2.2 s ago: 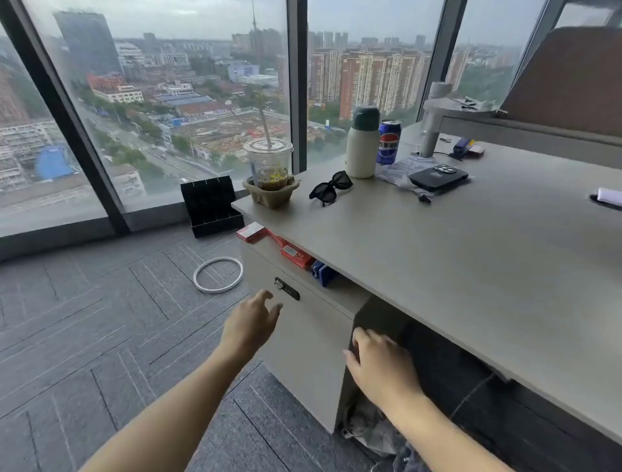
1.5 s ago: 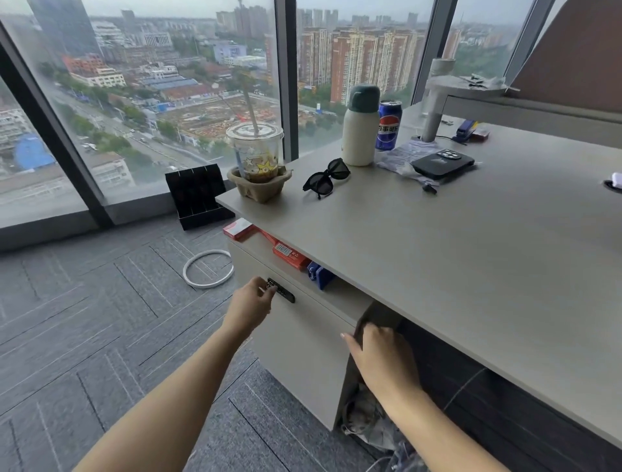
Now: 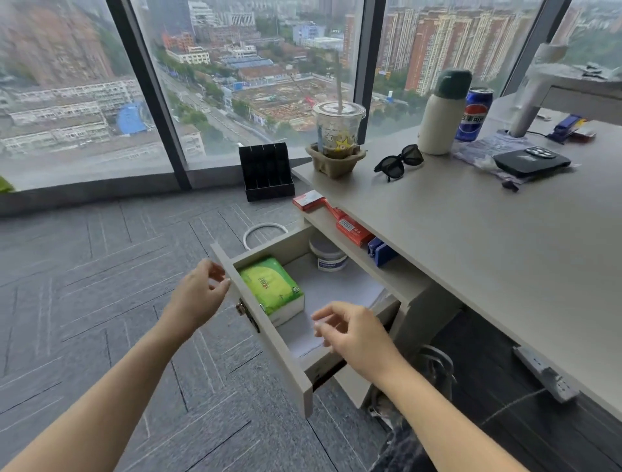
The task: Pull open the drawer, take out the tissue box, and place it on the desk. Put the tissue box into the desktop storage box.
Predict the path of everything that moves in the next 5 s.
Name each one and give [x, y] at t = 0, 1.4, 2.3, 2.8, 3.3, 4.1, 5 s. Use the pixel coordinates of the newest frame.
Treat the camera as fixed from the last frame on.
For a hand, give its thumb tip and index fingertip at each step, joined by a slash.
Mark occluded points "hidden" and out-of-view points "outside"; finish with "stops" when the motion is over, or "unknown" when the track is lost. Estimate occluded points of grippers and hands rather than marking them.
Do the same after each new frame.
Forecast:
grey cabinet drawer: [296, 311] [296, 311] [296, 311] [296, 311] [296, 307] [340, 278] [355, 277]
green tissue pack: [272, 289] [290, 259] [481, 238] stops
left hand: [232, 279]/[227, 276] [278, 280]/[289, 223] [455, 240]/[449, 191] [298, 281]/[301, 253] [271, 348]/[249, 310] [355, 310]/[334, 271] [343, 228]/[340, 191]
right hand: [317, 325]/[313, 323] [302, 286]/[313, 232] [494, 267]/[537, 216] [367, 316]/[370, 296] [288, 396]/[282, 366] [386, 326]/[390, 304] [381, 297]/[391, 289]

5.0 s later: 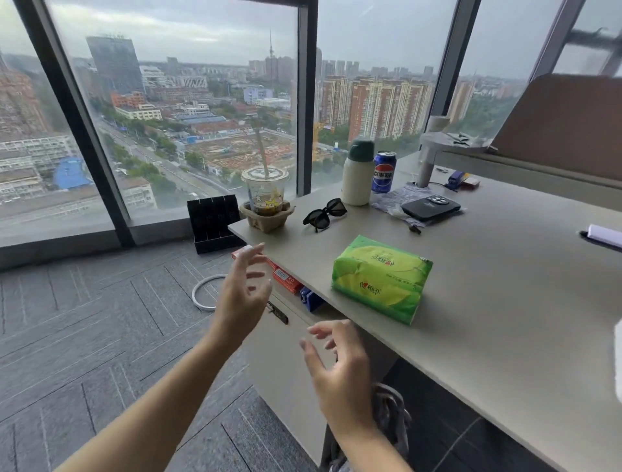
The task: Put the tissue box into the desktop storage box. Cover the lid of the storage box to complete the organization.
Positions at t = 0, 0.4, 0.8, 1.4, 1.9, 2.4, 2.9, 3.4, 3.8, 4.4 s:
green tissue pack: [381, 278] [382, 274] [419, 255] outside outside outside stops
left hand: [270, 280]/[264, 247] [355, 291]/[372, 220] [392, 273]/[416, 211] outside outside outside outside outside outside outside
right hand: [303, 342]/[310, 334] [384, 290]/[411, 239] [431, 282]/[447, 226] outside outside outside outside outside unknown

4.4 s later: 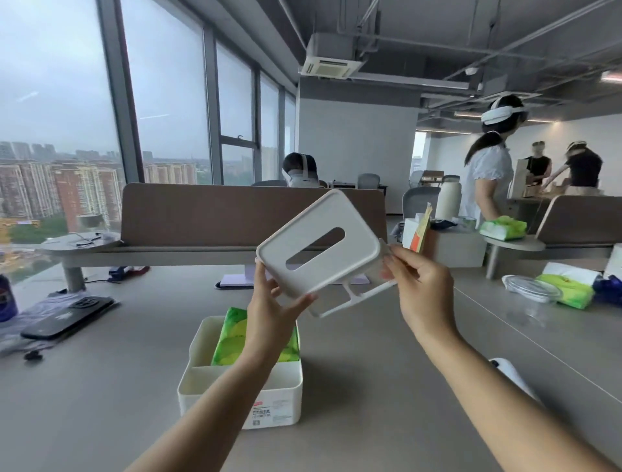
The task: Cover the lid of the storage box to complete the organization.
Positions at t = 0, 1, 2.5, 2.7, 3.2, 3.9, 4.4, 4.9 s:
white slotted storage box lid: [326, 255] [265, 335] [249, 341] [248, 342] [246, 345] stops
left hand: [317, 296]/[269, 253] [241, 341]/[219, 305] [211, 348]/[199, 324] [211, 350]/[198, 316] [202, 350]/[199, 323] [201, 350]/[202, 327] [203, 345]/[204, 329] [202, 354]/[208, 336]
right hand: [389, 257]/[383, 244] [306, 351]/[310, 346] [287, 349]/[297, 326] [286, 350]/[294, 320] [283, 350]/[294, 322] [280, 351]/[290, 334] [287, 351]/[292, 336] [288, 353]/[294, 339]

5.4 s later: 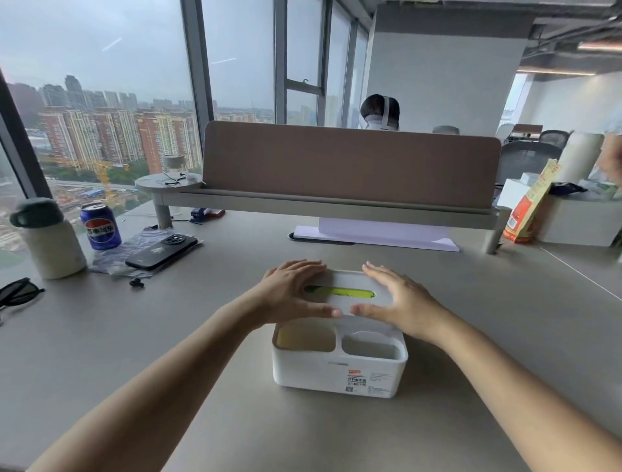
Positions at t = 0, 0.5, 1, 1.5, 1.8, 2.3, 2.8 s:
left hand: [339, 308]/[327, 263] [337, 309]/[332, 268] [336, 313]/[325, 267] [322, 357]/[333, 332] [328, 360]/[336, 337] [303, 354]/[280, 295] [294, 338]/[285, 295]
right hand: [351, 307]/[361, 262] [348, 309]/[348, 267] [341, 313]/[348, 267] [358, 352]/[345, 328] [351, 353]/[339, 326] [377, 354]/[393, 299] [382, 352]/[386, 310]

